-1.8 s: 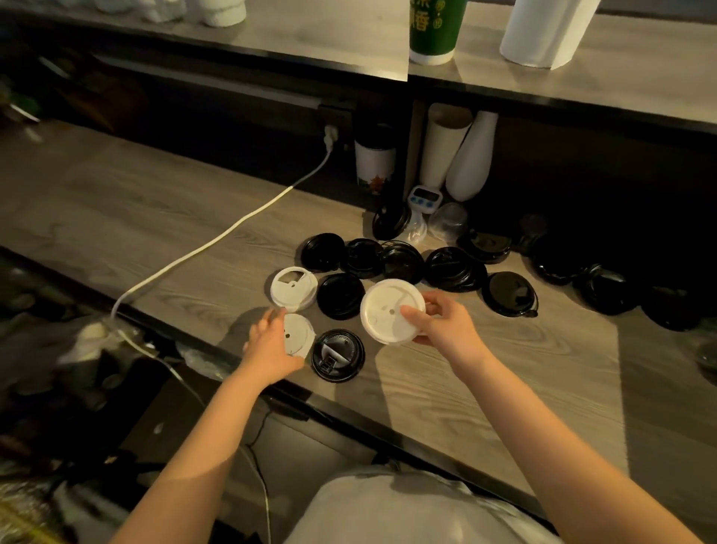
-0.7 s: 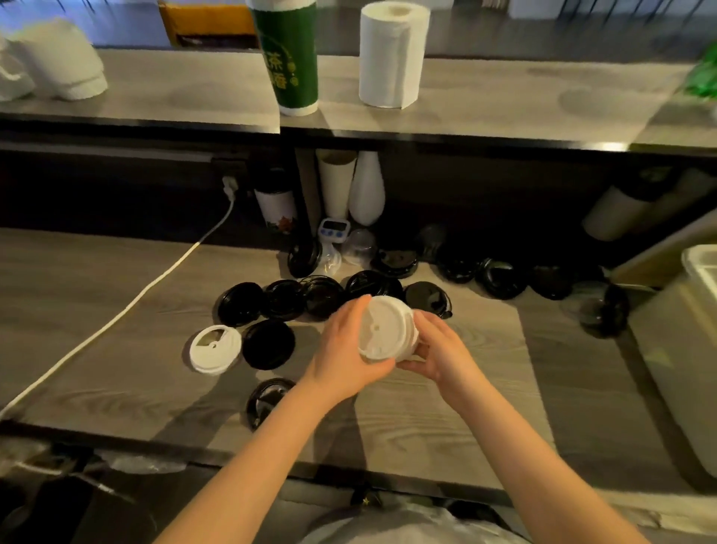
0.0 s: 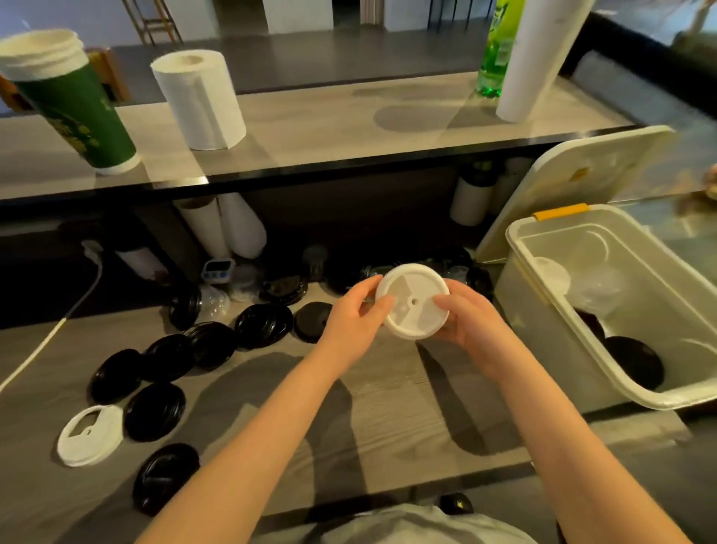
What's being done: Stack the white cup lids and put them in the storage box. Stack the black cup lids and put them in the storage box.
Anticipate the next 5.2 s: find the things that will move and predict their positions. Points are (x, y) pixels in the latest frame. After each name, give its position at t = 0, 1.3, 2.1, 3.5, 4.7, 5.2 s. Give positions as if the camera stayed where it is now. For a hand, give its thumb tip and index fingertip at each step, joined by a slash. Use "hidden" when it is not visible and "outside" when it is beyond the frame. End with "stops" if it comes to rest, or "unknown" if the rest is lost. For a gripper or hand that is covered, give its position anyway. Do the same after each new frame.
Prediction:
white cup lid: (412, 303) (590, 241) (550, 266) (547, 268) (555, 267) (555, 267)
white cup lid: (412, 299) (589, 237) (550, 263) (547, 265) (555, 265) (555, 265)
black cup lid: (384, 281) (384, 281) (384, 281) (384, 281) (386, 281) (380, 316)
black cup lid with tab: (428, 273) (428, 273) (428, 273) (428, 273) (428, 273) (415, 287)
black cup lid: (343, 277) (343, 277) (343, 277) (343, 277) (340, 275) (332, 301)
transparent plastic cup: hidden hidden hidden hidden (466, 278) (454, 293)
left hand: (391, 293)/(388, 274) (581, 231)/(563, 238) (557, 281)/(533, 240) (557, 281)/(531, 243) (400, 279)/(390, 250) (399, 290)/(394, 269)
right hand: (428, 297)/(418, 284) (585, 271)/(585, 202) (555, 289)/(545, 235) (558, 295)/(551, 245) (448, 272)/(461, 244) (423, 286)/(426, 262)

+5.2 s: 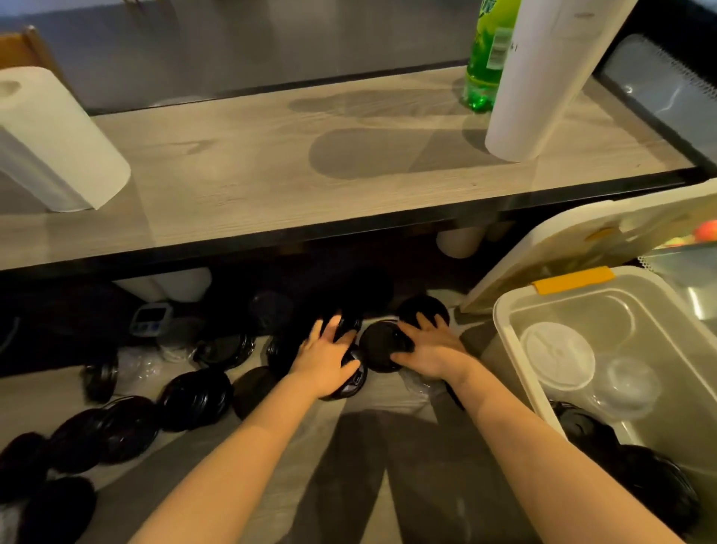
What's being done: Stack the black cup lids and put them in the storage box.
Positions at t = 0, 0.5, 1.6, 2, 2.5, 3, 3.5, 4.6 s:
black cup lid: (343, 376) (311, 449) (301, 517) (301, 517) (301, 517) (301, 517) (293, 521) (250, 466)
black cup lid with tab: (384, 345) (352, 411) (352, 449) (352, 449) (352, 449) (348, 443) (330, 467) (387, 473)
black cup lid: (422, 314) (388, 368) (381, 388) (378, 395) stops
black cup lid: hidden (335, 322) (321, 369) (304, 409) (297, 418) stops
black cup lid: (333, 317) (305, 378) (262, 480) stops
black cup lid: (290, 350) (256, 416) (207, 525) stops
black cup lid: hidden (369, 295) (351, 328) (333, 363) (327, 368) stops
black cup lid with tab: (222, 348) (222, 348) (215, 357) (203, 384) (195, 399) stops
transparent plastic cup: (269, 311) (269, 311) (267, 328) (259, 377) (251, 393) stops
transparent plastic cup: (423, 376) (404, 447) (405, 456) stops
left hand: (358, 358)/(357, 325) (333, 437)/(327, 399) (287, 356)/(274, 321) (274, 410)/(266, 367) (246, 451)/(244, 423) (272, 520)/(263, 443) (256, 531)/(240, 504) (215, 483)/(214, 466)
right hand: (390, 353)/(398, 315) (364, 425)/(366, 378) (324, 392)/(325, 350) (308, 428)/(307, 381) (325, 427)/(327, 399) (322, 495)/(324, 423) (288, 527)/(307, 449) (375, 490)/(371, 473)

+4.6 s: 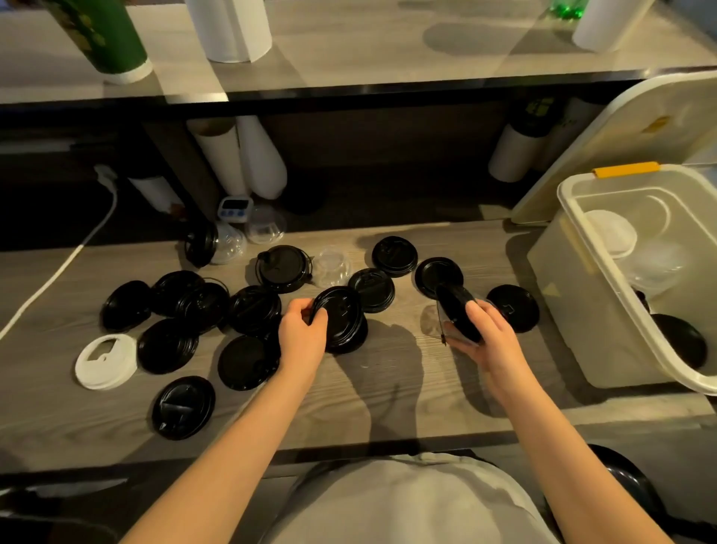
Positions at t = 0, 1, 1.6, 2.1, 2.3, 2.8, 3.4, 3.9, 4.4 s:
black cup lid: (336, 315) (575, 242) (637, 234) (703, 283) (699, 318) (671, 346) (678, 343) stops
black cup lid with tab: (460, 312) (639, 302) (631, 303) stops
left hand: (322, 307)/(317, 300) (578, 230)/(585, 212) (637, 234)/(670, 212) (708, 312)/(712, 272) (678, 317)/(664, 286) (656, 333)/(618, 313) (678, 303)/(645, 288) (478, 260)/(464, 242) (433, 283)/(426, 248)
right hand: (462, 306)/(454, 302) (644, 329)/(638, 281) (656, 269)/(641, 259) outside/(703, 251) (710, 303)/(687, 282) (675, 329)/(645, 309) (681, 306)/(661, 275) (557, 267)/(548, 246) (497, 311)/(511, 278)

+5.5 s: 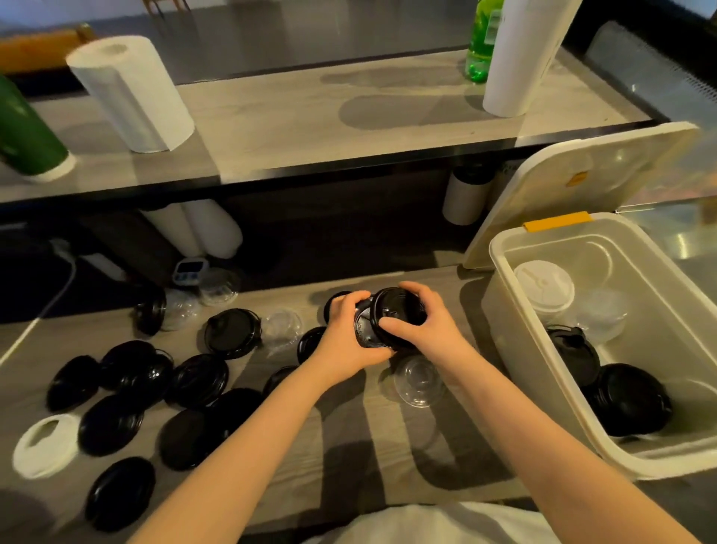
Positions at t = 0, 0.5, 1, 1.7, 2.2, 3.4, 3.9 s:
black cup lid: (375, 324) (310, 365) (234, 346) (259, 357) (239, 391) (261, 392) (226, 405)
black cup lid: (398, 315) (306, 363) (228, 344) (253, 357) (232, 393) (255, 395) (216, 411)
black cup lid: (315, 345) (319, 348) (323, 350) (289, 341) (258, 379) (276, 380) (240, 393)
black cup lid: (283, 385) (283, 385) (283, 385) (283, 385) (283, 385) (268, 385) (240, 397)
left hand: (391, 349)/(371, 294) (297, 356)/(297, 332) (225, 343)/(216, 326) (245, 350)/(246, 340) (230, 385)/(235, 361) (239, 376)/(257, 369) (218, 402)/(217, 386)
right hand: (380, 320)/(398, 283) (315, 372)/(303, 325) (323, 366)/(306, 322) (263, 375)/(277, 311) (232, 428)/(236, 350) (250, 424)/(262, 351) (225, 445)/(219, 366)

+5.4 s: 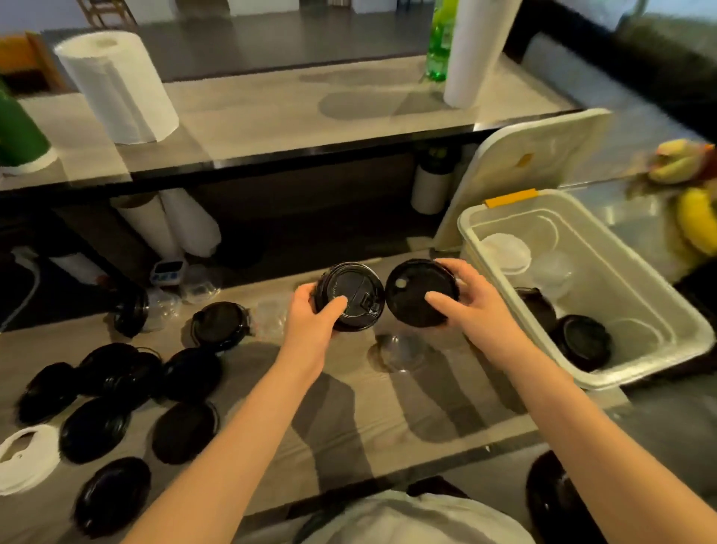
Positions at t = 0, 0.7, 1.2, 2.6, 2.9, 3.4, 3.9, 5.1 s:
black cup lid: (348, 299) (549, 258) (550, 262) (610, 331) (608, 332) (605, 337) (598, 341) (606, 341)
black cup lid: (350, 298) (550, 257) (551, 261) (610, 328) (609, 330) (605, 335) (598, 340) (607, 340)
black cup lid: (350, 297) (551, 256) (552, 260) (610, 326) (609, 329) (605, 334) (598, 339) (607, 339)
black cup lid: (351, 295) (549, 255) (551, 260) (608, 325) (607, 327) (603, 333) (597, 338) (606, 338)
black cup lid: (421, 293) (598, 330) (577, 344) hidden hidden hidden hidden hidden
left hand: (344, 298)/(335, 284) (539, 252)/(528, 235) (539, 258)/(531, 241) (588, 327)/(579, 326) (583, 326)/(564, 326) (550, 319)/(539, 313) (542, 316)/(532, 311) (540, 317)/(532, 306)
right hand: (424, 297)/(428, 264) (600, 327)/(574, 302) (586, 334)/(561, 314) (611, 306)/(592, 304) (601, 324)/(589, 312) (602, 325)/(561, 293) (601, 365)/(563, 302) (599, 350)/(585, 317)

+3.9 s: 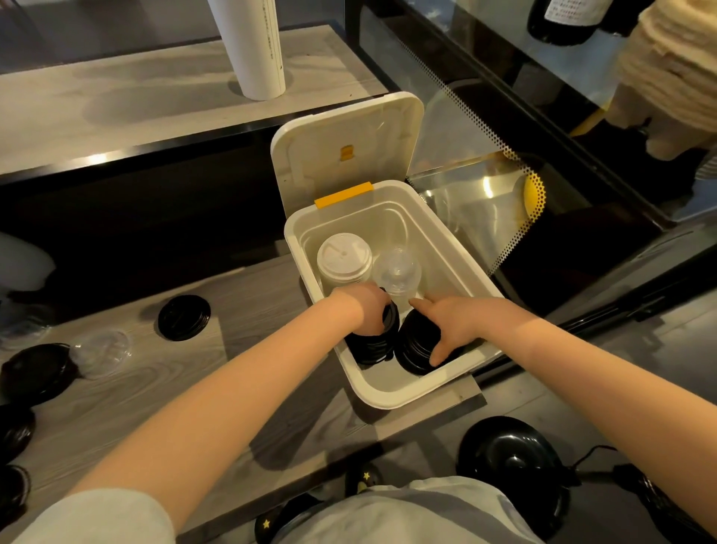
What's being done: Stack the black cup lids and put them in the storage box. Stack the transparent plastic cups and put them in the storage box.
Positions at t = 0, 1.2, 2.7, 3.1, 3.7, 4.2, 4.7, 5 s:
transparent plastic cup: (101, 352) (101, 352) (105, 355) (118, 351) (120, 335) (48, 369) (31, 377) (31, 373)
transparent plastic cup: hidden hidden (244, 370) (209, 364) (90, 327) (23, 371) outside (89, 360)
left hand: (377, 321)/(375, 314) (373, 323)/(375, 309) (98, 374)/(82, 339) (105, 364)/(86, 332) (105, 360)/(82, 315) outside/(5, 342) outside outside
right hand: (431, 367)/(408, 300) (429, 352)/(421, 316) (233, 387)/(237, 346) (200, 372)/(216, 335) (76, 346)/(92, 290) (15, 392)/(14, 334) outside (98, 375)/(99, 324)

